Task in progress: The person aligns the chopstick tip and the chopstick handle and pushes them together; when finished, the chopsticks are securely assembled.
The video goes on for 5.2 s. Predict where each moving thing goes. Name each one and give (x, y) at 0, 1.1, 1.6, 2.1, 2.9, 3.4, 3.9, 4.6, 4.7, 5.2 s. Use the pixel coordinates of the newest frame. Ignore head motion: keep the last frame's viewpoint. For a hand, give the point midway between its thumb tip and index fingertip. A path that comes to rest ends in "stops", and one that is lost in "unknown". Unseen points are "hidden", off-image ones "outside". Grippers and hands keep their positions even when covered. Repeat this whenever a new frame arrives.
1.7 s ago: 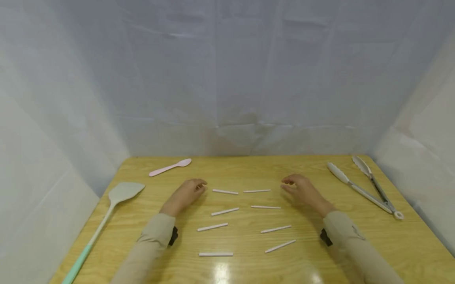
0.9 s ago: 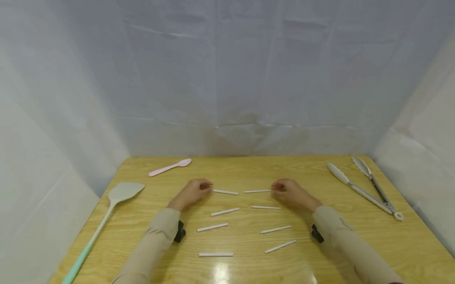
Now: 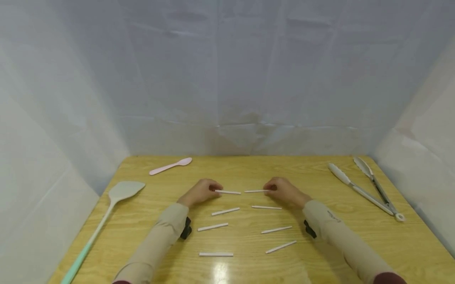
pale chopstick handle: (227, 192) (228, 192) (230, 190) (230, 186) (231, 185) (230, 186) (232, 183) stops
pale chopstick tip: (259, 191) (258, 192) (256, 188) (254, 186) (255, 185) (255, 184) (257, 183) stops
left hand: (216, 189) (218, 190) (219, 188) (219, 187) (220, 186) (220, 185) (223, 183) stops
right hand: (257, 190) (255, 190) (254, 188) (254, 185) (254, 185) (254, 184) (254, 183) stops

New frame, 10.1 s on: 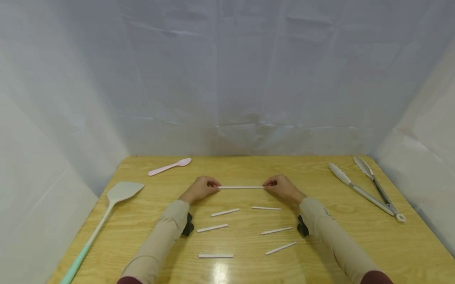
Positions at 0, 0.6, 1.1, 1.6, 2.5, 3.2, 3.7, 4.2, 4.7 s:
pale chopstick handle: (225, 212) (225, 212) (225, 212) (225, 212) (225, 212) (227, 208) (232, 200) (233, 197) (234, 195)
pale chopstick tip: (267, 208) (267, 208) (267, 208) (267, 208) (265, 208) (263, 206) (261, 199) stops
left hand: (215, 186) (214, 186) (215, 188) (216, 197) (216, 210) (217, 206) (221, 201) (223, 197) (223, 195)
right hand: (257, 186) (258, 185) (259, 185) (261, 199) (262, 207) (260, 204) (257, 198) stops

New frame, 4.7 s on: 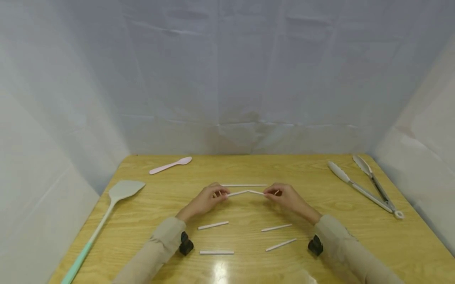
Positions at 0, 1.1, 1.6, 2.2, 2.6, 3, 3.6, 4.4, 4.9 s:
pale chopstick handle: (235, 193) (232, 193) (232, 191) (232, 189) (232, 189) (231, 189) (232, 188) (231, 186) (230, 184)
pale chopstick tip: (261, 193) (258, 192) (258, 191) (258, 188) (258, 189) (257, 189) (258, 187) stops
left hand: (224, 193) (223, 191) (223, 190) (223, 188) (223, 189) (222, 189) (222, 186) (221, 186) (219, 184)

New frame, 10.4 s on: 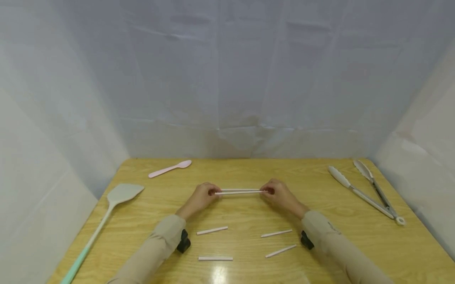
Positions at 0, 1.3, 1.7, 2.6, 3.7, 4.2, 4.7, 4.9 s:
left hand: (217, 193) (214, 193) (213, 194) (213, 193) (212, 192) (212, 203) (209, 221) (209, 224)
right hand: (254, 191) (254, 192) (257, 192) (257, 190) (263, 189) (263, 203) (267, 222) (269, 226)

